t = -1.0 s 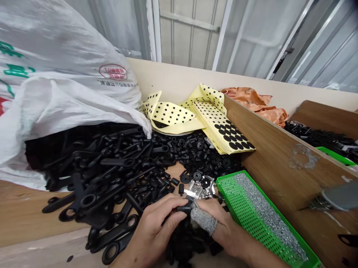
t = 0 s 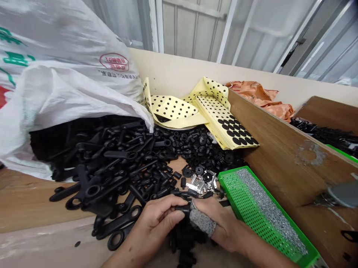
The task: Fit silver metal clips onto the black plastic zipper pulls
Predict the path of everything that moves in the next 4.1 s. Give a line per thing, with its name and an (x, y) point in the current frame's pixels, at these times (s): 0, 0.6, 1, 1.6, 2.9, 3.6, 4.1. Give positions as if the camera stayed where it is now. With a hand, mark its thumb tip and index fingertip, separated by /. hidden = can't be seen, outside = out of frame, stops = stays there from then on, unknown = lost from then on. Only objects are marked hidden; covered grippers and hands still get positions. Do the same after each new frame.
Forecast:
black plastic cylindrical part: (183, 210) (180, 211) (181, 213) (179, 216) hidden hidden hidden
left hand: (183, 212)/(188, 212) (179, 213)/(185, 210) (182, 211)/(184, 209) (176, 221)/(185, 212) (155, 187)/(158, 183) (187, 166)/(188, 163) (190, 160)/(191, 161)
right hand: (196, 219)/(200, 229) (192, 222)/(195, 230) (194, 220)/(196, 224) (194, 218)/(193, 227) (189, 174)/(187, 173) (200, 174)/(195, 171) (207, 170)/(200, 168)

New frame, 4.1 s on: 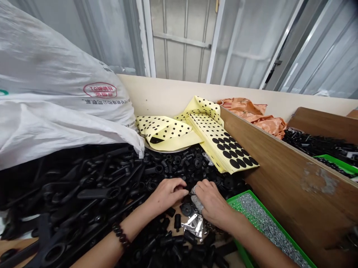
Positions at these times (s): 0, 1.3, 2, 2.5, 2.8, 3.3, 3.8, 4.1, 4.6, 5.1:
black plastic cylindrical part: (180, 188) (184, 222) (181, 244) (178, 262) (164, 243) hidden hidden hidden hidden hidden
left hand: (186, 191)/(187, 192) (185, 222)/(186, 218) (182, 245)/(185, 241) outside/(181, 267) (163, 245)/(165, 242) (145, 212)/(150, 212) (174, 190)/(176, 192) (174, 189)/(177, 191) (177, 190)/(176, 194) (178, 187)/(180, 192)
right hand: (207, 203)/(198, 201) (209, 234)/(198, 233) (195, 258)/outside outside (184, 241)/(180, 253) (183, 201)/(182, 201) (181, 199)/(183, 201) (182, 199)/(183, 201) (189, 198)/(185, 195) (187, 194)/(189, 197)

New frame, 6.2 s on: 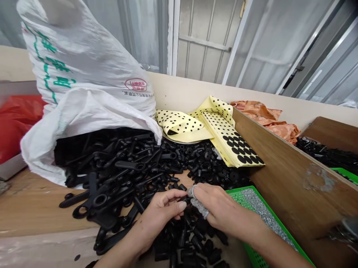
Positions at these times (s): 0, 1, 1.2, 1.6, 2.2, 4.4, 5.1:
black plastic cylindrical part: (185, 200) (190, 217) (192, 219) (191, 221) (193, 227) hidden hidden
left hand: (188, 203)/(189, 196) (194, 220)/(196, 215) (194, 221)/(197, 217) (192, 225)/(199, 218) (195, 227)/(198, 226) (182, 180)/(184, 175) (193, 176)/(191, 180)
right hand: (215, 209)/(199, 208) (214, 227)/(202, 224) (208, 229)/(203, 230) (205, 224)/(200, 228) (205, 241)/(203, 238) (205, 190)/(201, 188) (201, 184)/(197, 181)

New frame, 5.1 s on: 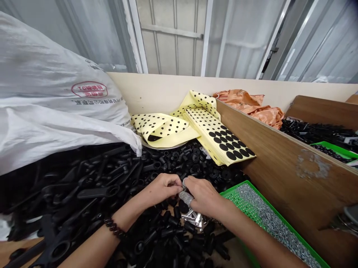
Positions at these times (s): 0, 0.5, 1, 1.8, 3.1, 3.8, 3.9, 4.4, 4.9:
black plastic cylindrical part: hidden hidden hidden (163, 205) (173, 237) (172, 245) (172, 249) (172, 253) (169, 252)
left hand: (180, 188)/(179, 192) (176, 196)/(182, 196) unknown
right hand: (191, 195)/(186, 192) (193, 201)/(190, 203) (203, 195)/(197, 194) (184, 190)/(182, 190) (199, 247)/(189, 246) (196, 257)/(188, 258) (192, 250)/(187, 255) (191, 258)/(186, 265) (194, 261)/(182, 260)

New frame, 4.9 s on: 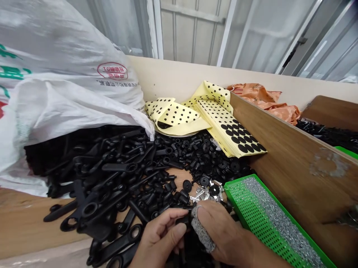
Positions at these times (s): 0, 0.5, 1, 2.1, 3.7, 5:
black plastic cylindrical part: (184, 221) (184, 223) (185, 224) (177, 196) hidden hidden
left hand: (186, 224)/(189, 217) (185, 228)/(188, 223) (183, 231)/(191, 222) (176, 199)/(182, 194) (189, 183)/(190, 188) (200, 168)/(204, 170)
right hand: (206, 231)/(195, 228) (204, 238)/(192, 224) (201, 230)/(191, 210) (194, 199)/(188, 202) (207, 193)/(203, 191) (226, 178)/(221, 177)

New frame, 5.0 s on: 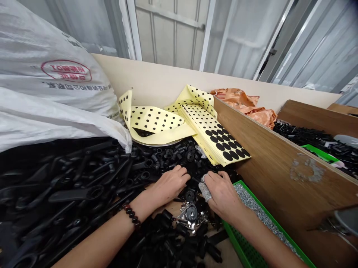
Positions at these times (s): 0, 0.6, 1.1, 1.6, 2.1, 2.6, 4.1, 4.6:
black plastic cylindrical part: hidden (182, 194) (171, 209) (169, 220) (171, 225) (170, 224) hidden hidden
left hand: (184, 182)/(188, 183) (180, 197)/(185, 193) (172, 213)/(178, 211) (168, 223)/(177, 216) (170, 227)/(175, 232) (170, 230)/(178, 229) (168, 186)/(178, 183) (172, 189)/(177, 186)
right hand: (212, 192)/(207, 192) (209, 205)/(197, 205) (188, 213)/(188, 223) (186, 221)/(187, 234) (191, 235)/(185, 239) (184, 232)/(179, 243) (195, 200)/(186, 198) (186, 201)/(182, 204)

